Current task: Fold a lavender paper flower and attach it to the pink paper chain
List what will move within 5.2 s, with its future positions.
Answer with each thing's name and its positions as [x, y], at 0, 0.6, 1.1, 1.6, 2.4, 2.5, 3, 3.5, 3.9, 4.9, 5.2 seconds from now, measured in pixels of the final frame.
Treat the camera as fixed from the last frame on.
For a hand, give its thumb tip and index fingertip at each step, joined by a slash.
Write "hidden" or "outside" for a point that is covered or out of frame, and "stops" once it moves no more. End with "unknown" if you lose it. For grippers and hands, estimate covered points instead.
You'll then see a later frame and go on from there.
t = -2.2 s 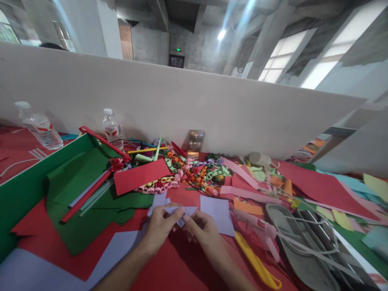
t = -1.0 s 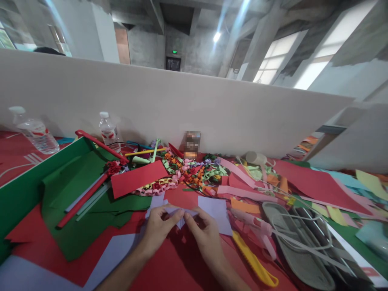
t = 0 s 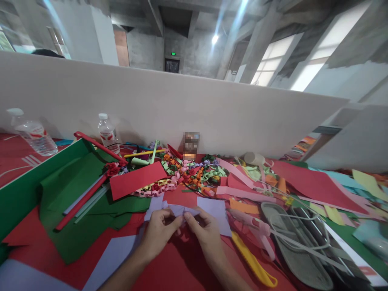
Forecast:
left hand: [185, 215]/[178, 230] [184, 211]/[187, 214] [187, 213]/[188, 213] [186, 213]/[174, 223] [186, 213]/[183, 218] [186, 213]/[185, 216] [181, 211]/[181, 210] [185, 217]/[181, 221] [186, 217]/[185, 224] [181, 209]/[183, 210] [182, 211]/[183, 216]
right hand: [186, 212]/[184, 218] [189, 219]/[182, 217] [186, 211]/[188, 216] [185, 212]/[189, 218] [189, 209]/[189, 216] [189, 209]/[190, 216] [185, 213]/[185, 205] [185, 215]/[185, 202] [188, 211]/[187, 212] [185, 215]/[182, 210] [183, 214]/[183, 221]

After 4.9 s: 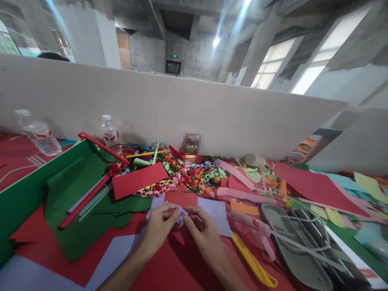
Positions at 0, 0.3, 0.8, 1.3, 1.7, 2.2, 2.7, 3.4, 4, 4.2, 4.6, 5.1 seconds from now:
small folded lavender paper: [181, 216] [181, 219] [181, 220] [181, 221] [182, 216] [182, 218] [182, 221] [184, 214] [184, 211] stops
left hand: [183, 209]/[184, 211] [183, 211]/[184, 216] [183, 211]/[186, 213] [182, 211]/[185, 216] [182, 210]/[183, 214] [182, 211]/[183, 216] [183, 212]/[183, 220] [180, 209]/[182, 201] [183, 211]/[185, 204] [182, 209]/[182, 201] [182, 210]/[183, 202] [185, 214]/[187, 206]
right hand: [186, 215]/[183, 210] [184, 214]/[184, 221] [185, 216]/[185, 222] [185, 215]/[185, 224] [182, 215]/[185, 225] [182, 217]/[185, 230] [186, 214]/[186, 221] [187, 213]/[189, 206] [190, 216]/[187, 207] [188, 218]/[184, 211] [187, 217]/[184, 212] [187, 214]/[187, 216]

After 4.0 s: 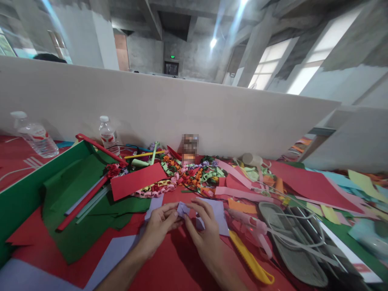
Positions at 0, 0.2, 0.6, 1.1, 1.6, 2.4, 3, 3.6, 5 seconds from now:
left hand: [182, 211]/[183, 204] [180, 209]/[180, 201] [180, 210]/[181, 201] [183, 213]/[186, 206] [181, 210]/[183, 206] [183, 211]/[185, 210] [181, 211]/[180, 205] [183, 214]/[179, 205] [185, 221]/[182, 204]
right hand: [188, 215]/[186, 207] [186, 217]/[182, 211] [185, 216]/[183, 211] [185, 214]/[185, 216] [182, 220]/[180, 218] [182, 220]/[178, 219] [192, 209]/[188, 206] [183, 213]/[182, 216] [185, 212]/[188, 223]

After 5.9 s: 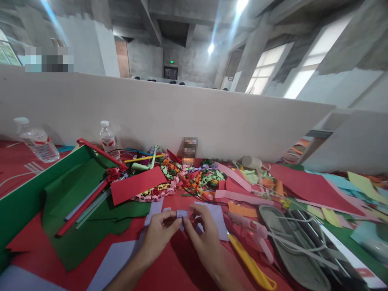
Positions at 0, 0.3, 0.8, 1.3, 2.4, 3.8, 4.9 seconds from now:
left hand: [183, 219]/[185, 222] [182, 219]/[185, 215] [183, 221]/[185, 212] [184, 220]/[187, 214] [183, 217]/[180, 210] [182, 214]/[184, 216] [182, 216]/[180, 224]
right hand: [187, 218]/[188, 208] [190, 219]/[185, 211] [193, 216]/[189, 215] [191, 219]/[186, 217] [189, 215]/[184, 209] [184, 216]/[184, 221] [188, 212]/[183, 216]

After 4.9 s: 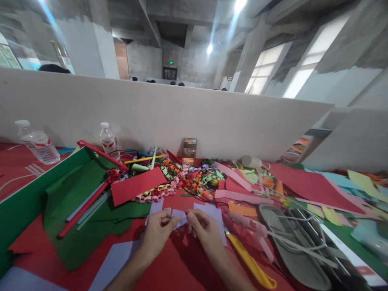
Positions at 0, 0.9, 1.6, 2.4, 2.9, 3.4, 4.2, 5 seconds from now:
small folded lavender paper: [179, 217] [184, 214] [188, 211] [183, 216] [181, 218] [180, 216] [181, 218] [185, 218]
left hand: [182, 216]/[180, 224] [183, 216]/[183, 220] [179, 214]/[178, 209] [184, 218]/[191, 214] [185, 217]/[191, 213] [187, 220]/[190, 215] [186, 221]/[188, 219] [187, 221]/[188, 220]
right hand: [188, 212]/[183, 215] [189, 212]/[190, 222] [193, 211]/[193, 218] [186, 217]/[185, 212] [186, 215]/[185, 212] [185, 216]/[183, 213] [189, 217]/[188, 210] [191, 220]/[187, 215]

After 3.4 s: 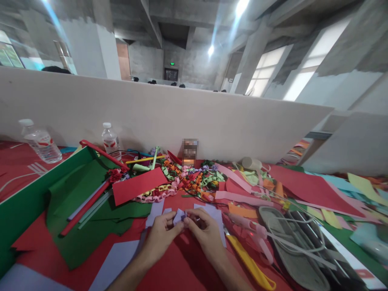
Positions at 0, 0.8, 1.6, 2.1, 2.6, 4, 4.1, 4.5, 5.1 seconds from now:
left hand: [187, 221]/[190, 215] [187, 222]/[188, 219] [187, 222]/[188, 220] [185, 218]/[182, 213] [180, 212]/[179, 208] [184, 217]/[180, 214] [183, 217]/[180, 218] [183, 217]/[182, 222] [181, 213]/[182, 211]
right hand: [186, 216]/[184, 213] [190, 217]/[189, 210] [192, 221]/[187, 216] [189, 221]/[182, 211] [189, 223]/[181, 208] [187, 216]/[185, 222] stops

